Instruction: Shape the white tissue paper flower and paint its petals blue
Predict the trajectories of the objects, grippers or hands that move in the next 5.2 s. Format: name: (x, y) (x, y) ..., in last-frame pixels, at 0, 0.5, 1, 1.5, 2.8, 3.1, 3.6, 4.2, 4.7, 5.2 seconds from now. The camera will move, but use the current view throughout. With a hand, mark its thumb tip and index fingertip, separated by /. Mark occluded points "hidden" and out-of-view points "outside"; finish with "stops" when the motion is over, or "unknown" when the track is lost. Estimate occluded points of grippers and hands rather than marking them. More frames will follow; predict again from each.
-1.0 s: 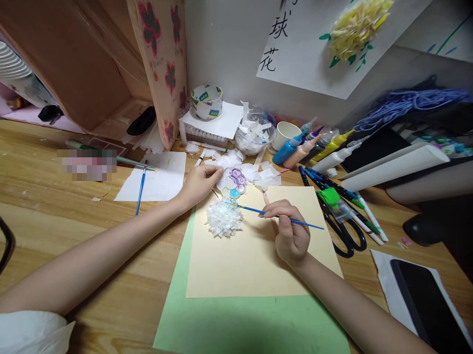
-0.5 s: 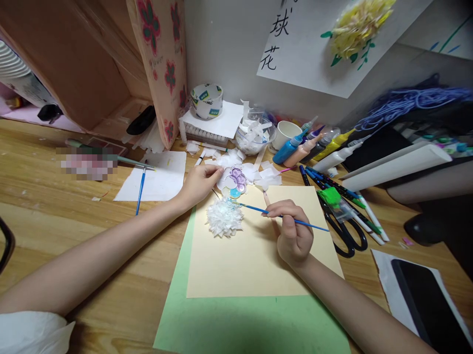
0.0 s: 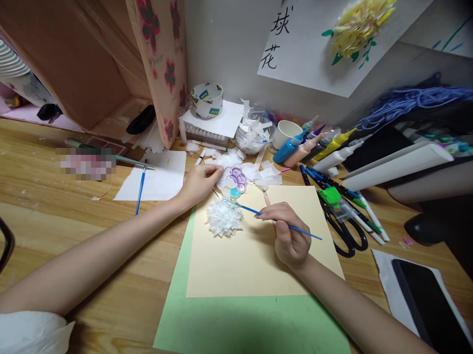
right hand: (277, 220)/(262, 220) (277, 223)/(262, 222) (275, 221)/(259, 220) (274, 219)/(258, 218) (274, 221)/(260, 220) (271, 222)/(257, 220) (269, 225)/(256, 223) (270, 224)/(258, 223) (272, 225)/(260, 224) (277, 228)/(263, 227)

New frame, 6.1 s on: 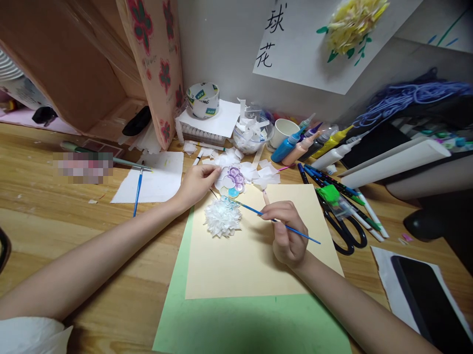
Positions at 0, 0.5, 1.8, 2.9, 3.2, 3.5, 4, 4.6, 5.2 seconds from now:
thin blue paintbrush: (275, 220) (273, 216) (274, 195) (274, 194) (274, 193) (272, 193) (273, 194) (272, 194) (281, 193)
right hand: (276, 221)/(263, 219) (276, 217)/(262, 216) (281, 191)/(271, 195) (284, 189)/(274, 194) (282, 187)/(272, 193) (282, 187)/(272, 192) (282, 187)/(273, 193) (282, 187)/(273, 193) (288, 188)/(279, 191)

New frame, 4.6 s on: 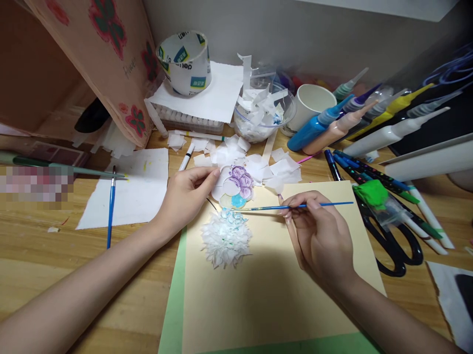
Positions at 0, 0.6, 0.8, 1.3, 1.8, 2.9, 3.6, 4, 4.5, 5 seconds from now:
thin blue paintbrush: (294, 206) (307, 204) (307, 206) (306, 214) (304, 209) (304, 207) (299, 207) (303, 207) (299, 208) (304, 206)
right hand: (309, 197)/(296, 206) (318, 197)/(305, 203) (315, 198)/(303, 205) (315, 207)/(303, 216) (314, 201)/(304, 211) (314, 200)/(302, 207) (313, 198)/(303, 208) (314, 198)/(303, 208) (312, 198)/(302, 208) (318, 198)/(307, 206)

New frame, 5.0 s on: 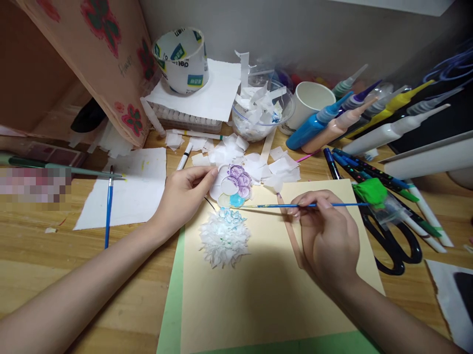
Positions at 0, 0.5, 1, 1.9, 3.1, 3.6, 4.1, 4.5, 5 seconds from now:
thin blue paintbrush: (303, 206) (307, 194) (326, 219) (410, 262) (307, 222) (307, 225) (308, 226) (310, 224) (305, 226)
left hand: (221, 171)/(222, 174) (215, 169)/(218, 168) (211, 167)/(214, 161) (212, 169)/(214, 161) (214, 170)/(218, 164) stops
right hand: (317, 197)/(305, 206) (319, 189)/(311, 195) (346, 224)/(312, 221) (412, 273)/(370, 234) (282, 214)/(287, 212) (278, 216)/(292, 217) (278, 216)/(291, 218) (279, 216)/(289, 216) (275, 217)/(285, 215)

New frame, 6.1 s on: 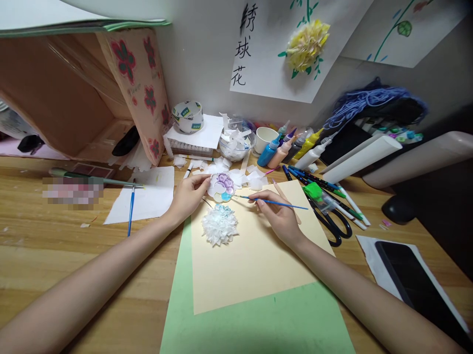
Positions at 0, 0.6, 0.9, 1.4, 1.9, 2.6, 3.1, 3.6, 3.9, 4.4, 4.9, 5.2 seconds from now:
right hand: (257, 200)/(250, 199) (266, 200)/(265, 201) (266, 203)/(266, 205) (263, 204)/(264, 206) (263, 205)/(263, 206) (263, 205)/(263, 207) (264, 204)/(264, 205) (264, 203)/(263, 205) (263, 202)/(262, 205) (263, 202)/(262, 206) (263, 201)/(263, 204) (260, 203)/(259, 207)

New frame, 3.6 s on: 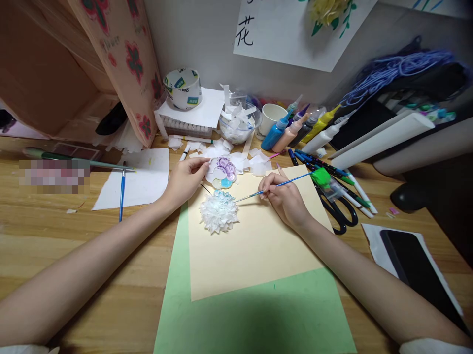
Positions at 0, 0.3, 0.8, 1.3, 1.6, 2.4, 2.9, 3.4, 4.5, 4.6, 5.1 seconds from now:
right hand: (267, 189)/(266, 191) (266, 188)/(265, 191) (265, 188)/(265, 193) (266, 187)/(266, 191) (262, 189)/(261, 193) (266, 184)/(264, 185) (258, 183)/(254, 184) (267, 182)/(263, 184) (264, 190)/(261, 194) stops

